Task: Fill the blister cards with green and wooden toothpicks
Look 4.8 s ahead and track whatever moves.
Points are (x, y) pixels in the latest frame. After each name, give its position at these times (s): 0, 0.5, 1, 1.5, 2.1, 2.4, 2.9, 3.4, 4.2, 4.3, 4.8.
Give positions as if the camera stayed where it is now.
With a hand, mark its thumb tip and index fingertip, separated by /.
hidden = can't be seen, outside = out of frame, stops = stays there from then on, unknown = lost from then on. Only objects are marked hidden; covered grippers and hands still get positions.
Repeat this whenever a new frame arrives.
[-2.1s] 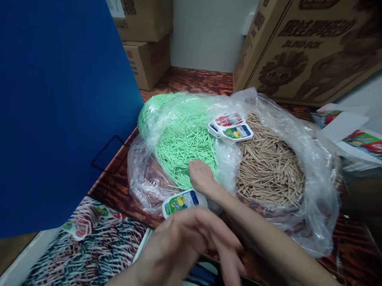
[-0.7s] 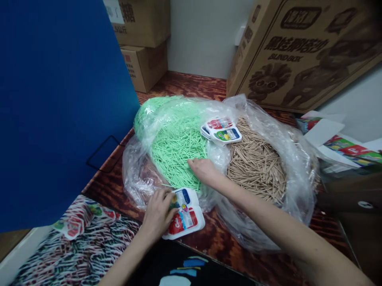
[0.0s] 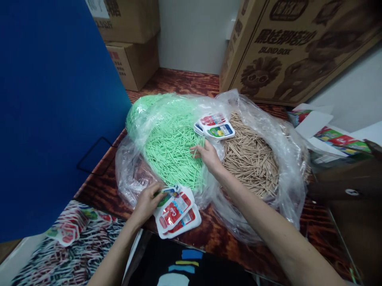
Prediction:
soda-print blister card pouch: (174, 208) (173, 214) (167, 206) (168, 202) (169, 200) (167, 196) (161, 197) (160, 198) (156, 194) (155, 194) (163, 198)
bunch of green toothpicks: (198, 150) (198, 176) (205, 212) (209, 215) (207, 206) (208, 201) hidden hidden hidden hidden (205, 198)
left hand: (166, 193)/(165, 196) (169, 202)/(168, 197) (165, 194)/(164, 190) (161, 190)/(158, 192) (160, 185)/(160, 188) (159, 183)/(160, 185) (154, 185)/(155, 186) (153, 185)/(155, 186) (153, 182)/(153, 183) (152, 183)/(152, 183) (161, 183)/(160, 183)
right hand: (196, 146)/(196, 145) (195, 174)/(194, 173) (200, 210)/(196, 214) (201, 212)/(197, 217) (201, 203)/(195, 208) (203, 200)/(198, 203) (192, 156)/(191, 159) (185, 156)/(185, 157) (180, 172)/(177, 173) (181, 170)/(178, 171) (199, 194)/(196, 193)

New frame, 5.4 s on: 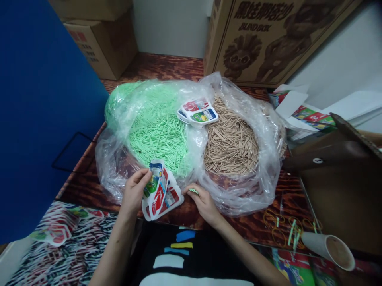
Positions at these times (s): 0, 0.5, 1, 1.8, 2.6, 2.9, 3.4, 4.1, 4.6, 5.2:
soda-print blister card pouch: (156, 188) (157, 186) (164, 184) (185, 195) (194, 188) (185, 192) (199, 197) (195, 190) stops
bunch of green toothpicks: (194, 191) (192, 185) (195, 179) (196, 155) hidden hidden hidden hidden hidden hidden
left hand: (152, 173)/(151, 172) (154, 171)/(153, 172) (158, 169)/(158, 169) (181, 177)/(181, 180) (184, 175)/(185, 172) (183, 194)/(183, 193) (204, 196)/(202, 195) (199, 187)/(193, 190) (198, 185)/(194, 186) (198, 185)/(194, 187)
right hand: (188, 191)/(183, 195) (187, 185)/(182, 189) (189, 179)/(183, 182) (198, 144)/(196, 146) (196, 174)/(190, 174) (192, 183)/(187, 177) (207, 184)/(214, 199) (242, 166)/(239, 167) (240, 166)/(238, 169) (232, 161)/(231, 161)

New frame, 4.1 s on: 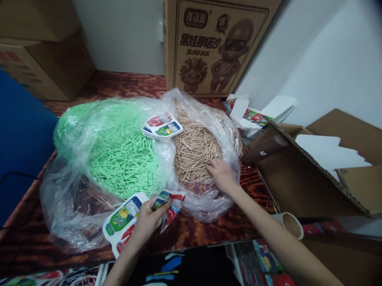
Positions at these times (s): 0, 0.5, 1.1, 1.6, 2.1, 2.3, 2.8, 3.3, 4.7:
bunch of wooden toothpicks: hidden hidden (202, 169) (200, 188) (196, 191) (196, 191) (194, 189) (202, 179) (209, 180)
left hand: (171, 203)/(167, 208) (170, 201)/(168, 203) (170, 201)/(168, 203) (169, 202)/(168, 202) stops
right hand: (211, 170)/(208, 171) (209, 171)/(209, 173) (199, 168)/(198, 168) (196, 187)/(193, 186) (191, 190)/(187, 192) (191, 189)/(187, 192) (189, 188)/(185, 190) (199, 175)/(197, 177) (203, 177)/(200, 176)

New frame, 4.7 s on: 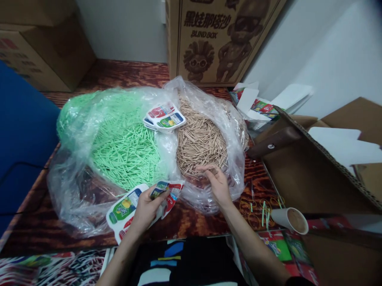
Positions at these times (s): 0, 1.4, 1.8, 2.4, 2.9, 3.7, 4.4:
soda-print blister card pouch: (167, 196) (172, 196) (177, 193) (177, 195) (180, 196) stops
bunch of wooden toothpicks: (212, 174) (199, 184) (198, 172) (197, 174) (198, 176) (197, 169) (197, 174)
left hand: (169, 192)/(168, 193) (174, 192)/(172, 194) (179, 189)/(175, 194) (179, 192)/(175, 196) (183, 192)/(176, 198) (184, 193)/(179, 199) (182, 194)/(180, 193)
right hand: (207, 170)/(203, 170) (194, 182)/(187, 183) (192, 171)/(186, 171) (190, 173)/(184, 173) (192, 175)/(185, 175) (200, 163)/(198, 164) (197, 167)/(196, 168)

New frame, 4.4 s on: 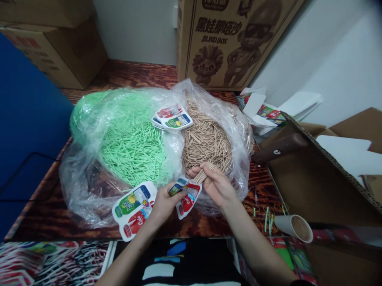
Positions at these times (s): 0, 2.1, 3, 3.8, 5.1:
soda-print blister card pouch: (185, 196) (88, 171) stops
left hand: (186, 193)/(184, 192) (80, 168)/(73, 165) (135, 169)/(138, 166) (133, 181)/(132, 185) (116, 239)/(124, 233)
right hand: (203, 167)/(202, 168) (141, 149)/(140, 150) (151, 164)/(150, 167) (148, 183)/(146, 190) (150, 171)/(154, 167)

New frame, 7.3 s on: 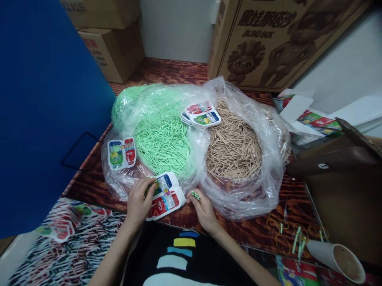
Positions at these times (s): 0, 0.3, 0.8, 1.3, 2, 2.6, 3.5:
soda-print blister card pouch: (163, 196) (163, 196) (161, 196) (161, 192) (169, 192) (176, 191) (185, 177)
bunch of green toothpicks: (196, 196) (195, 199) (193, 192) (193, 184) (192, 175) (183, 152) hidden
left hand: (155, 185)/(158, 182) (157, 186)/(158, 181) (157, 183)/(152, 182) (152, 177)/(148, 182) (157, 180)/(159, 180) (164, 177)/(166, 178) (174, 170)/(176, 169)
right hand: (191, 196)/(188, 201) (189, 197)/(186, 201) (187, 192)/(184, 196) (186, 182)/(182, 187) (186, 175)/(182, 177) (181, 142)/(180, 146) (186, 171)/(180, 165)

